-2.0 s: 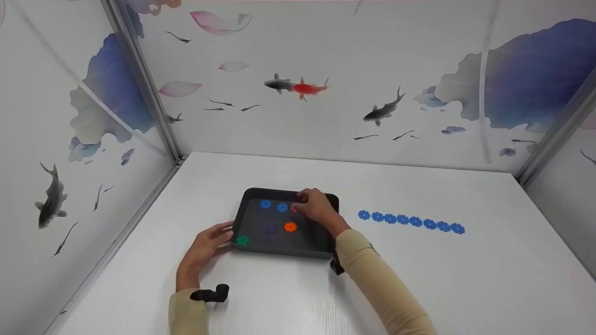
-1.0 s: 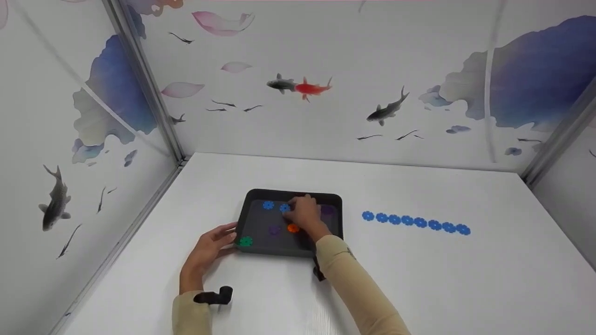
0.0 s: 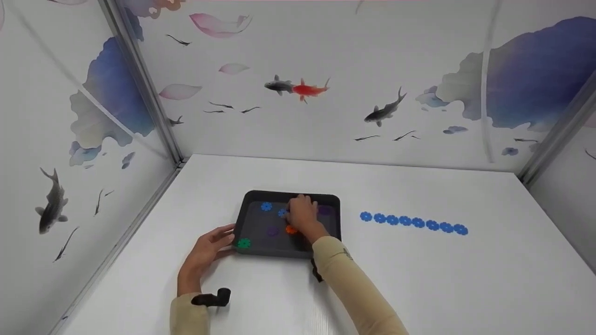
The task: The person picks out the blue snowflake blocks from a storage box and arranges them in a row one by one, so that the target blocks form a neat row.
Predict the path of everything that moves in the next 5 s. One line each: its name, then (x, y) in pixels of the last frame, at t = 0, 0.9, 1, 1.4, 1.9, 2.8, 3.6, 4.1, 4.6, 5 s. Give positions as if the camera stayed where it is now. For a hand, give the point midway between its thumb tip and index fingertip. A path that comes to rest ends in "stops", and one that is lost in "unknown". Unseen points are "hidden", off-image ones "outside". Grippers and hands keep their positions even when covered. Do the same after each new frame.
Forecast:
blue snowflake block: (283, 213) (282, 215) (265, 220) (249, 230) (249, 230) (249, 234) (263, 221) (281, 211) (309, 203) (336, 201)
right hand: (290, 213) (290, 216) (292, 215) (276, 214) (258, 227) (256, 233) (270, 221) (288, 213) (315, 204) (342, 203)

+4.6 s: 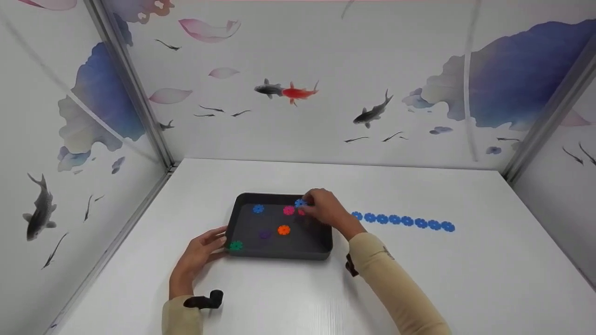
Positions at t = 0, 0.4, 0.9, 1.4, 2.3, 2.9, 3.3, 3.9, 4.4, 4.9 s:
blue snowflake block: (300, 204) (326, 201) (364, 207) (411, 206) (464, 222) (462, 226) stops
right hand: (306, 204) (332, 204) (368, 209) (416, 210) (467, 226) (466, 228) (447, 209) (384, 185) (323, 177) (284, 183)

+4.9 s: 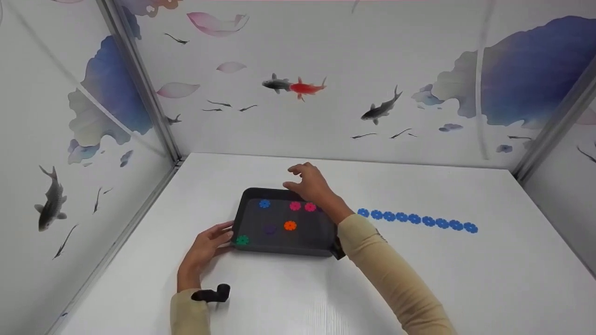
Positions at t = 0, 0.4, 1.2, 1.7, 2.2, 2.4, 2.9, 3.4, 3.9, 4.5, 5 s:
blue snowflake block: (264, 204) (264, 204) (264, 204) (264, 204) (264, 212) (263, 213) (262, 214) (262, 216) (263, 218) (274, 205) (300, 191)
right hand: (291, 179) (278, 197) (274, 202) (271, 206) (271, 213) (272, 214) (268, 213) (268, 216) (270, 218) (280, 205) (306, 193)

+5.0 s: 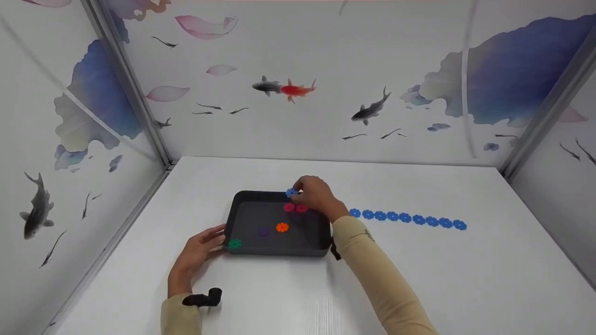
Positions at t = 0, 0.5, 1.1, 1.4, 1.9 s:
blue snowflake block: (292, 193) (330, 185) (395, 185) (429, 191) (470, 212)
right hand: (298, 194) (335, 187) (400, 189) (432, 195) (473, 216)

